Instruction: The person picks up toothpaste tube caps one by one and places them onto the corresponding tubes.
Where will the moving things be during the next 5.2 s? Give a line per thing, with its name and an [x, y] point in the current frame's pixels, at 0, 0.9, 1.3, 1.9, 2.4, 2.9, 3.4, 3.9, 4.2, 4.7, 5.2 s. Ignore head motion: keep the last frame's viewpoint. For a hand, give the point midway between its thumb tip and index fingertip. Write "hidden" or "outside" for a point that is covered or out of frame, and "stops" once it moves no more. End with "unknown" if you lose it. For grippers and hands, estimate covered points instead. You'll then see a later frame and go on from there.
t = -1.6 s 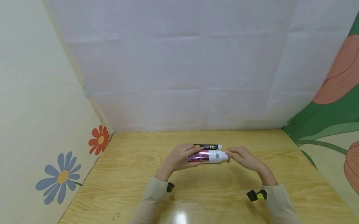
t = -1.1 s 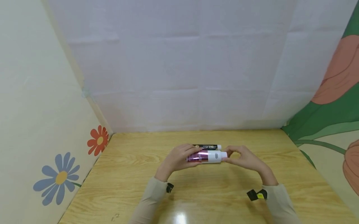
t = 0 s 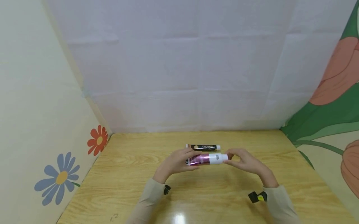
pink and white toothpaste tube: [204, 159] [204, 164] [204, 166] [204, 170] [204, 173] stops
white toothpaste cap: [225, 158] [226, 162] [226, 166] [225, 170] [225, 173] stops
left hand: [193, 161] [190, 166] [189, 168] [188, 172] [188, 175] [190, 176] stops
right hand: [217, 161] [218, 165] [218, 168] [218, 172] [218, 175] stops

